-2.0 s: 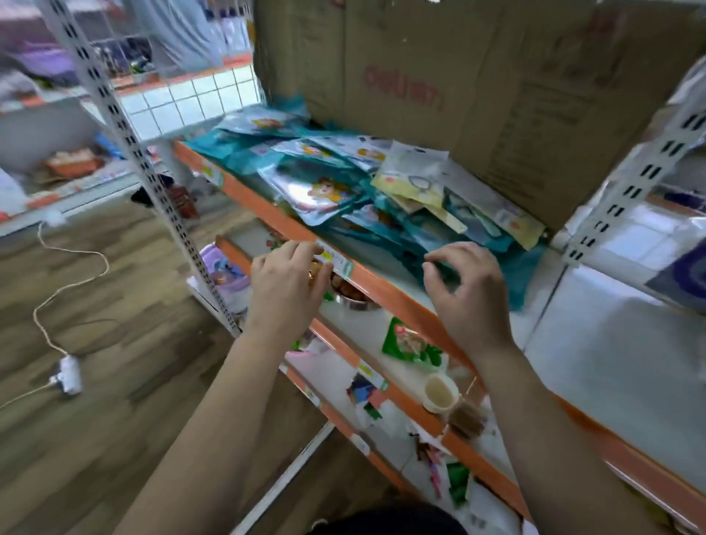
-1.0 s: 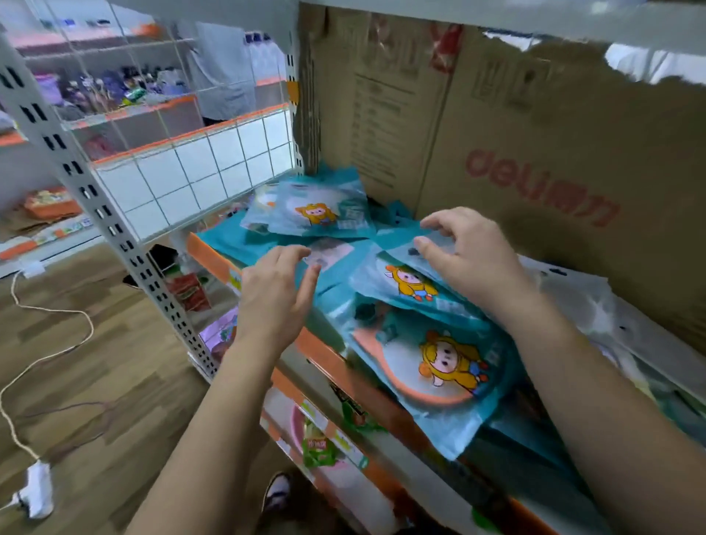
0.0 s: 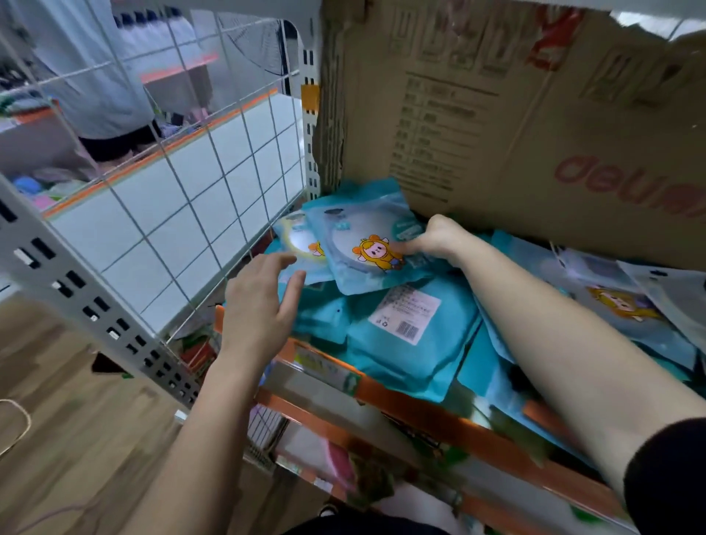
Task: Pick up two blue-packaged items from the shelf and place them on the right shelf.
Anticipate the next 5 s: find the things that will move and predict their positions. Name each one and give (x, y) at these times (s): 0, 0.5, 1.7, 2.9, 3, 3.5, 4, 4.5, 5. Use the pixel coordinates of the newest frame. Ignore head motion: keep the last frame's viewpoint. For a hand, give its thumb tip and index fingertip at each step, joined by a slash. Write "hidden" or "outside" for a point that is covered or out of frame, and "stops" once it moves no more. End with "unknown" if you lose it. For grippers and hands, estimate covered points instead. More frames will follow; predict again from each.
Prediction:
teal pack with gray-blue mirror: (366, 237) (397, 219) (638, 261) outside outside outside outside outside hidden
teal pack with yellow mirror: (302, 243) (302, 243) (452, 229) outside outside outside outside outside outside
left hand: (300, 272)/(295, 262) (298, 251)/(290, 242) (401, 224)/(415, 228) outside outside outside outside outside outside
right hand: (385, 247)/(416, 248) (423, 204)/(424, 209) outside outside outside outside outside outside outside

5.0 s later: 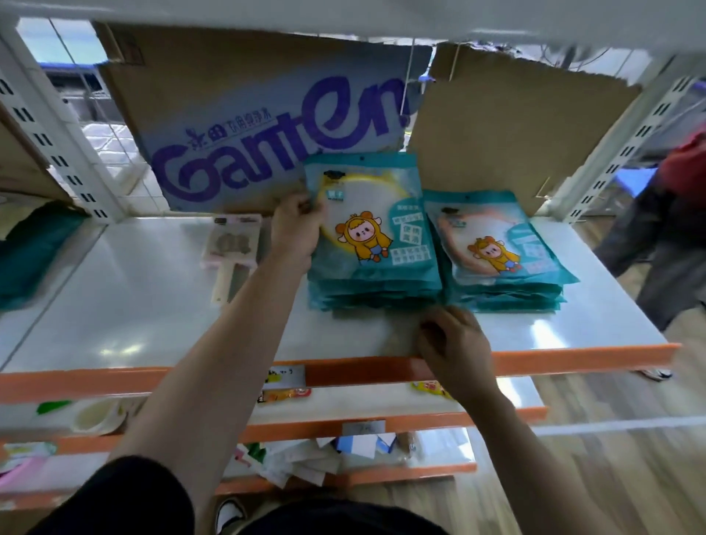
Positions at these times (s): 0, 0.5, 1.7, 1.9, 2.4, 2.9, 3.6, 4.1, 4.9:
teal pack with yellow mirror: (370, 221) (372, 235) hidden hidden hidden hidden hidden hidden hidden
left hand: (326, 201)/(323, 198) (338, 222)/(323, 221) outside outside outside outside outside outside outside
right hand: (421, 331)/(423, 328) (419, 327)/(422, 329) outside outside outside outside outside outside outside

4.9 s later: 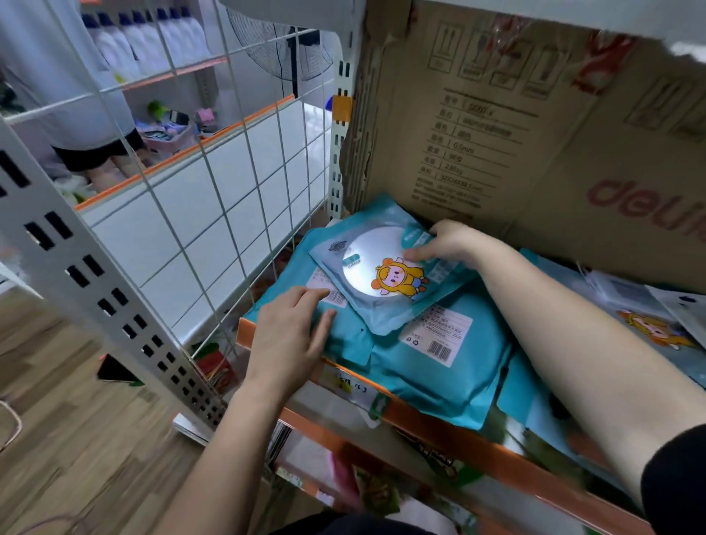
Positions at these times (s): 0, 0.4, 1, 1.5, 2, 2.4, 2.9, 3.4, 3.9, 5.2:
teal pack with gray-blue mirror: (386, 265) (484, 242) (549, 280) (572, 286) (585, 288) (627, 291) outside outside outside outside
teal pack with orange mirror: (317, 295) (317, 295) (335, 279) (421, 213) (407, 253) (419, 236) outside outside outside outside
left hand: (333, 308)/(328, 294) (367, 296)/(348, 287) (391, 289)/(373, 296) (389, 217)/(392, 242) (360, 239)/(357, 264) (369, 238)/(362, 213) (683, 296)/outside outside outside outside
right hand: (399, 254)/(419, 246) (516, 227)/(512, 224) (595, 278)/(591, 274) (628, 290)/(622, 285) (644, 296)/(641, 292) outside/(684, 296) outside unknown

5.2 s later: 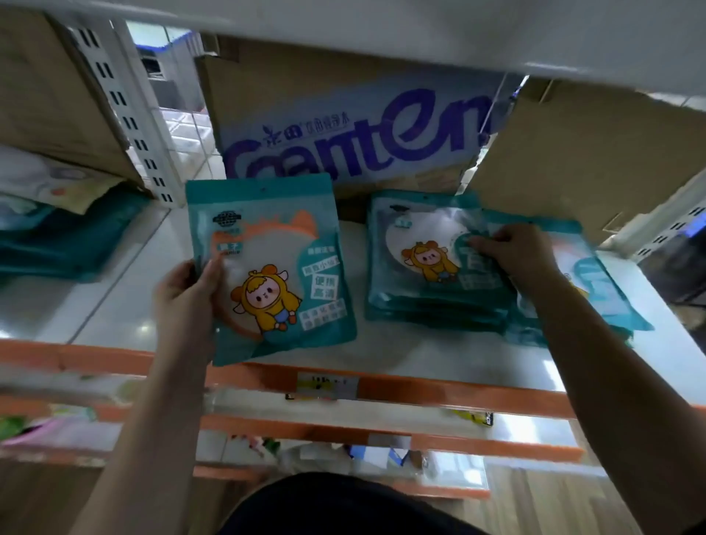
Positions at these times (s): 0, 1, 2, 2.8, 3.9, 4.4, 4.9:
teal pack with orange mirror: (271, 266) (444, 233) (443, 237) hidden hidden hidden hidden
left hand: (218, 261)/(224, 257) (406, 203)/(395, 223) (347, 240)/(345, 251) outside outside outside outside
right hand: (469, 239)/(489, 256) (490, 360)/(484, 356) (446, 355)/(445, 350) outside outside outside outside

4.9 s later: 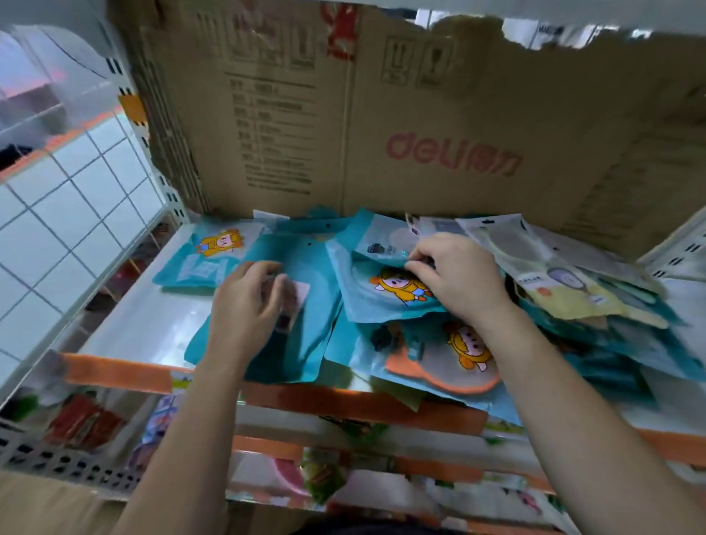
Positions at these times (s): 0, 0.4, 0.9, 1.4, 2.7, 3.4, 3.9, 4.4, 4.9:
teal pack with pink mirror: (399, 242) (397, 269) (400, 283) (409, 277) (498, 199) (502, 199) (496, 200) (504, 211) (586, 248)
teal pack with pale mirror: (388, 287) (388, 287) (388, 287) (388, 287) (373, 281) (362, 262) (387, 268) (379, 263) (379, 263)
teal pack with orange mirror: (441, 359) (441, 359) (441, 359) (441, 359) (441, 359) (441, 359) (441, 359) (417, 393) (443, 357)
left hand: (281, 277)/(278, 267) (256, 275)/(254, 264) (267, 285)/(265, 276) (286, 284)/(284, 273) (336, 252)/(335, 255) (321, 245)/(328, 244) (378, 255)/(378, 257) (428, 330)/(418, 322) (425, 294)/(408, 301)
right hand: (408, 259)/(411, 260) (387, 264)/(385, 263) (387, 277)/(416, 239) (429, 231)/(443, 234) (561, 174)/(558, 172) (563, 176)/(558, 174) (555, 174)/(552, 172) (565, 187)/(566, 185) (666, 236)/(668, 234)

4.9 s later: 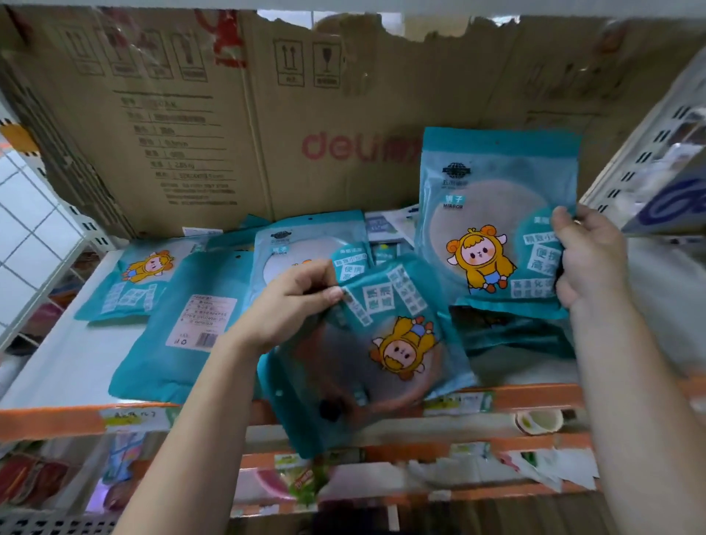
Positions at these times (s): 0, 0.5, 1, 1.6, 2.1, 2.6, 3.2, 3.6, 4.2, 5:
teal pack with pink mirror: (496, 224) outside outside outside outside outside outside outside hidden hidden
teal pack with orange mirror: (366, 351) (610, 343) outside outside outside outside outside outside outside outside
left hand: (344, 292)/(326, 302) (479, 268)/(488, 282) (705, 298)/outside outside outside outside outside outside outside outside
right hand: (556, 206)/(556, 204) outside outside outside outside outside outside outside outside outside

